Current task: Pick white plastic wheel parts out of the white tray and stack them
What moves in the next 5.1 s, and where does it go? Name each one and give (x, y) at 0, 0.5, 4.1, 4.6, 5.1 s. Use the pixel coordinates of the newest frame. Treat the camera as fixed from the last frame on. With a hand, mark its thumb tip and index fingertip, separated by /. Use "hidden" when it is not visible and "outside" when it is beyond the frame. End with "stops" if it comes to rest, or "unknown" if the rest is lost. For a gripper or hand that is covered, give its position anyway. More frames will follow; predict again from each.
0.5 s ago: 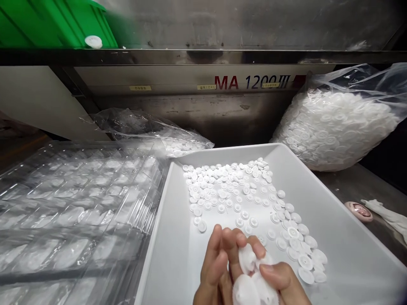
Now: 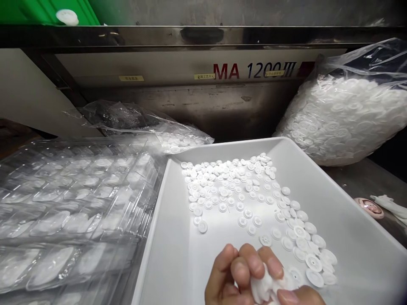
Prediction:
handful of white plastic wheels: hidden (263, 300) hidden (278, 273) (263, 279)

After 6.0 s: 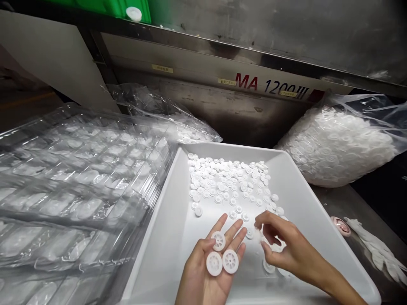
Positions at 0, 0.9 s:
handful of white plastic wheels: (221, 255) (228, 261)
left hand: (216, 235)/(225, 217) (222, 238)/(233, 221)
right hand: (267, 248)/(255, 237) (245, 258)/(240, 253)

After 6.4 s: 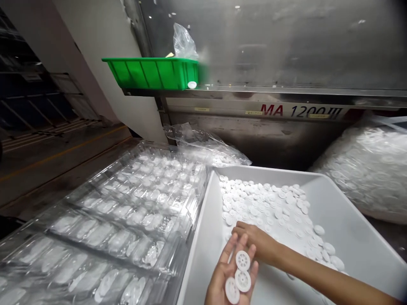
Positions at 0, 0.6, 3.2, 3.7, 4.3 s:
handful of white plastic wheels: (240, 277) (264, 304) (248, 273) (248, 276) (261, 294)
left hand: (232, 261)/(234, 238) (258, 272)/(262, 250) (238, 251)/(245, 231) (236, 251)/(244, 233) (247, 256)/(261, 242)

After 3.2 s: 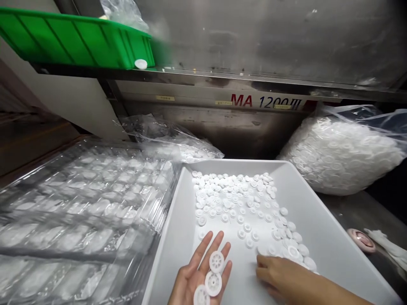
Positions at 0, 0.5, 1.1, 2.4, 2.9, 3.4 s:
handful of white plastic wheels: (212, 280) (212, 283) (224, 301) hidden hidden (232, 299)
left hand: (202, 257)/(211, 233) (201, 257)/(210, 235) (211, 261)/(227, 241) unknown
right hand: (273, 282)/(263, 283) (251, 252)/(250, 248) (230, 286)/(217, 283) (257, 259)/(256, 245) (291, 225)/(288, 211) (259, 260)/(248, 251)

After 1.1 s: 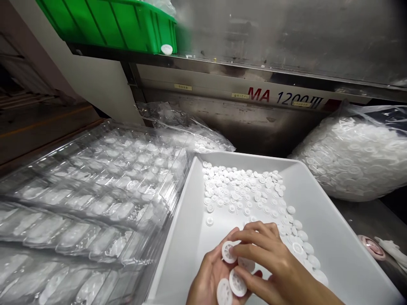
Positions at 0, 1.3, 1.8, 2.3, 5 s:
handful of white plastic wheels: (232, 274) hidden hidden (239, 275) outside
right hand: (239, 263)/(228, 258) (268, 242)/(268, 229) (300, 219)/(297, 207) (267, 245)/(257, 236) unknown

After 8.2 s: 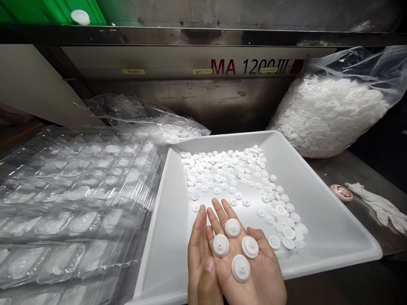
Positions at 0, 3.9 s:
handful of white plastic wheels: (236, 247) (228, 212)
left hand: (206, 245)/(202, 216) (222, 209)/(229, 202)
right hand: (249, 224)/(229, 203) (222, 208)/(223, 204)

